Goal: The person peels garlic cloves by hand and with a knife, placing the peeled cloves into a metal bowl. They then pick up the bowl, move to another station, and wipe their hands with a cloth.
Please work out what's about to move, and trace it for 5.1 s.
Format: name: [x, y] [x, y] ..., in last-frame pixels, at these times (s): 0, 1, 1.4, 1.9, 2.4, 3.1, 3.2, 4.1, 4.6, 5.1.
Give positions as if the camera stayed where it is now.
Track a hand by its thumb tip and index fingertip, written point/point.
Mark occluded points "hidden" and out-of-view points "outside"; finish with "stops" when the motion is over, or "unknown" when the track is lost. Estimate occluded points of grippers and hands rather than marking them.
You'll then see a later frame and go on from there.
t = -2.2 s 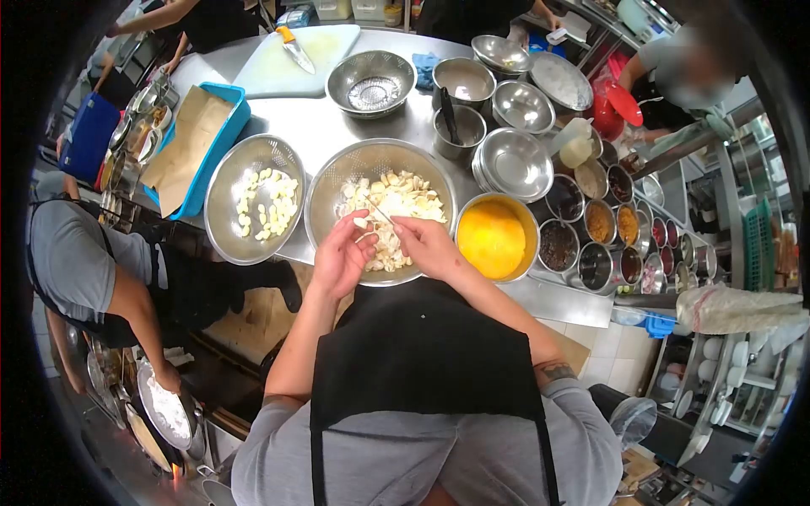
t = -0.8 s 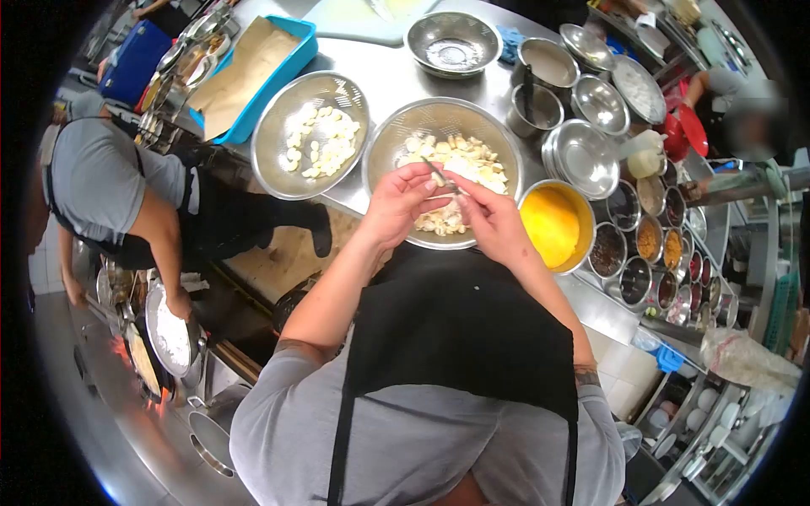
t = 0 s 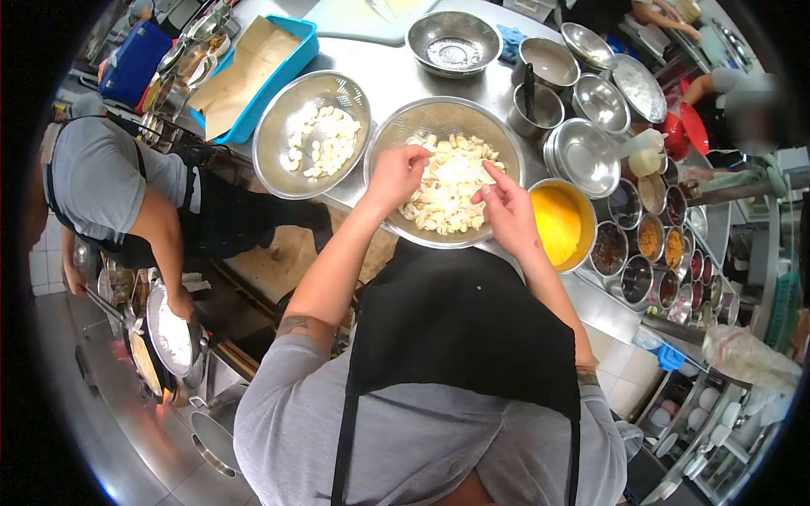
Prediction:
small paring knife with wooden handle: [489, 187] [467, 177] [460, 183] [454, 197] [450, 198] [460, 184] [470, 178] [459, 167] [452, 181] [454, 183]
garlic clove: hidden [452, 174] [452, 189] [453, 193] [452, 195] [454, 197] [459, 193] [440, 188] [428, 173] [427, 178]
left hand: [426, 162]/[428, 155] [449, 176]/[461, 175] [454, 192]/[460, 199] [451, 200]/[462, 193] [451, 206]/[457, 203] [450, 203]/[459, 194] [452, 197]/[460, 186] [438, 193]/[444, 175] [425, 176]/[431, 160] [420, 175]/[430, 170]
right hand: [484, 190]/[483, 164] [472, 195]/[469, 176] [466, 200]/[463, 178] [462, 208]/[461, 196] [457, 208]/[458, 202] [467, 194]/[467, 203] [478, 187]/[475, 199] [464, 169]/[458, 175] [452, 183]/[447, 181] [452, 186]/[449, 173]

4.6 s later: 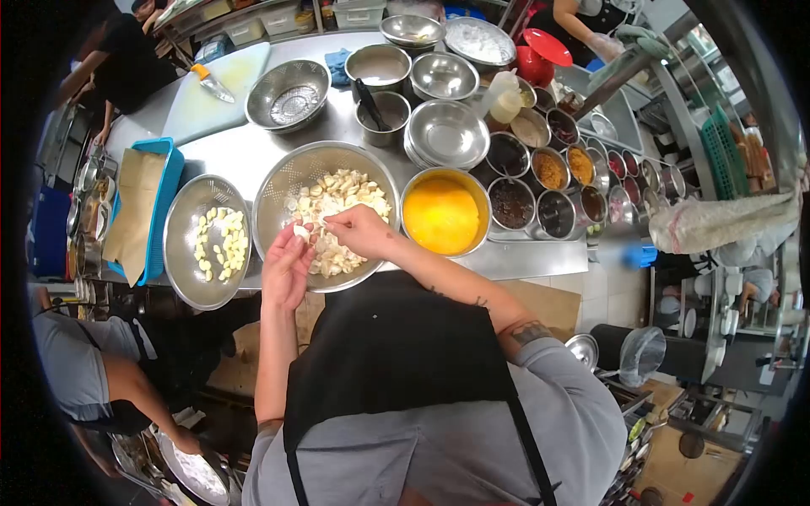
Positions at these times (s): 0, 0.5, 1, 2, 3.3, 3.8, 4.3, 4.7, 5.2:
small paring knife with wooden handle: [329, 226] [334, 226] [348, 227] [325, 230] [331, 222] [333, 216] [333, 214] [326, 226] [326, 227]
garlic clove: [301, 233] [308, 235] [305, 233] [324, 241] [322, 226] [319, 233] [310, 230] stops
left hand: [299, 238]/[299, 220] [300, 237]/[307, 227] [298, 235]/[307, 224] [318, 234]/[323, 237] [315, 225]/[320, 218] [311, 237]/[315, 221] [300, 234]/[306, 221] [304, 236]/[305, 219] [307, 233]/[304, 219]
right hand: [329, 229]/[326, 228] [333, 230]/[327, 219] [346, 220]/[339, 214] [331, 232]/[324, 231] [329, 223]/[329, 228] [335, 209]/[330, 221] [339, 217]/[328, 215] [330, 231]/[314, 214] [330, 231]/[316, 219]

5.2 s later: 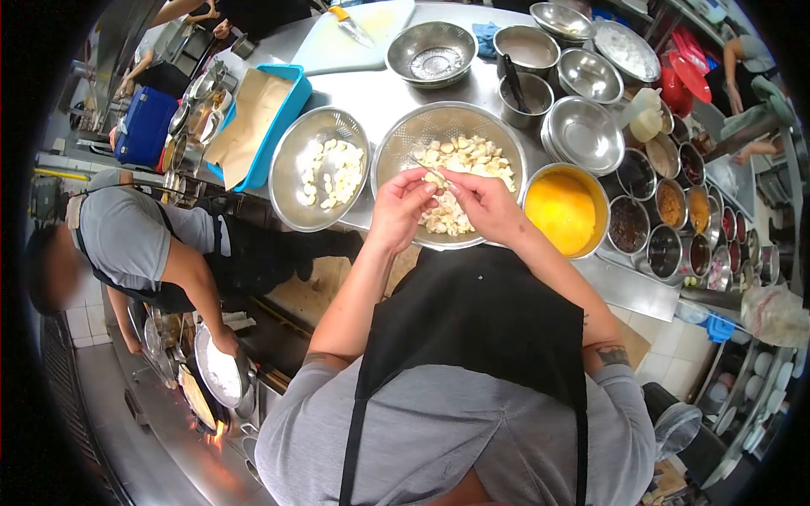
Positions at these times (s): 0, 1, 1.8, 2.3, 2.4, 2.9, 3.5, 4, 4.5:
small paring knife with wooden handle: [451, 186] [464, 172] [458, 177] [458, 173] [457, 176] [465, 180] [440, 185] stops
garlic clove: [433, 181] [419, 173] [429, 175] stops
left hand: [430, 186]/[430, 172] [405, 168]/[423, 165] [432, 183]/[430, 175] stops
right hand: [453, 191]/[442, 175] [459, 182]/[455, 157] [458, 189]/[448, 166] [465, 181]/[450, 170] [463, 182]/[449, 171] [465, 189]/[462, 176] [453, 203]/[439, 170] [452, 201]/[438, 178] [454, 201]/[438, 178]

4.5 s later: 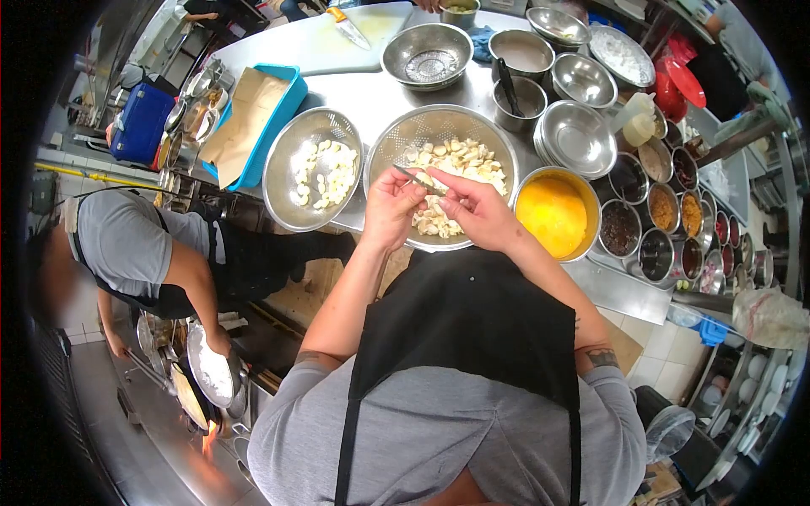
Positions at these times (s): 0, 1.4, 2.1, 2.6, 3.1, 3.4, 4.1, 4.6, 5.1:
small paring knife with wooden handle: [432, 188] [457, 193] [446, 204] [422, 205] [428, 318] [574, 397] [635, 399] [648, 317] hidden
large metal colander of unpeeled garlic: [442, 176] [442, 176] [442, 176] [422, 181] [416, 292] [575, 378] [647, 393] [654, 316] [660, 302]
smaller metal colander of peeled garlic: [313, 168] [313, 168] [313, 170] [299, 188] hidden hidden hidden hidden hidden
garlic clove: [423, 180] [308, 174] hidden hidden hidden hidden hidden hidden hidden
left hand: [421, 187]/[415, 177] [315, 178]/[308, 165] [309, 215]/[316, 212] [282, 240]/[282, 227] [350, 300]/[360, 286] [505, 363]/[511, 352] [617, 368]/[618, 363] [631, 317]/[628, 315] [639, 320]/[636, 321]
right hand: [445, 203]/[430, 180] [454, 204]/[454, 178] [480, 247]/[482, 254] [438, 249]/[443, 234] [478, 365]/[485, 344] [591, 433]/[596, 426] [629, 433]/[627, 432] [569, 438]/[559, 439] [617, 430]/[614, 427]

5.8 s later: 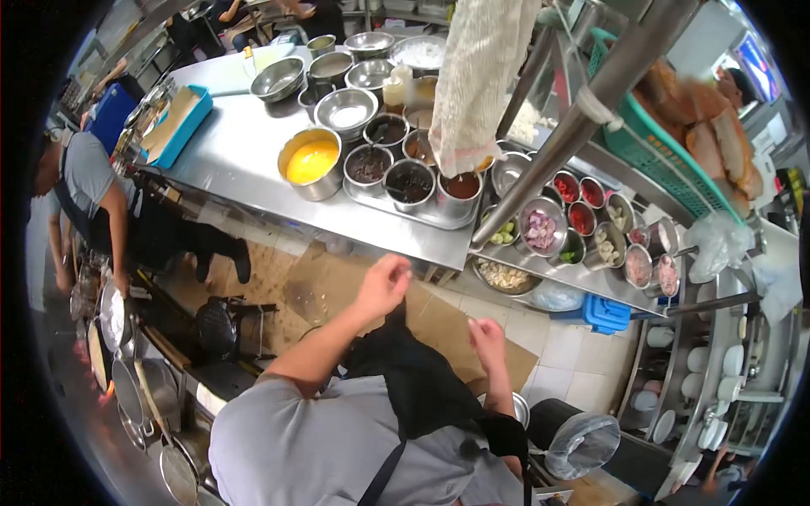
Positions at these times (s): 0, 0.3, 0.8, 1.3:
white cloth towel: [481, 82] [481, 82] [503, 21] [521, 86]
left hand: [408, 274]/[408, 264] [403, 205]/[409, 194] [458, 152]/[445, 106] [601, 234]/[599, 163]
right hand: [471, 322]/[472, 329] [494, 200]/[502, 191] [480, 151]/[477, 129] [607, 113]/[570, 87]

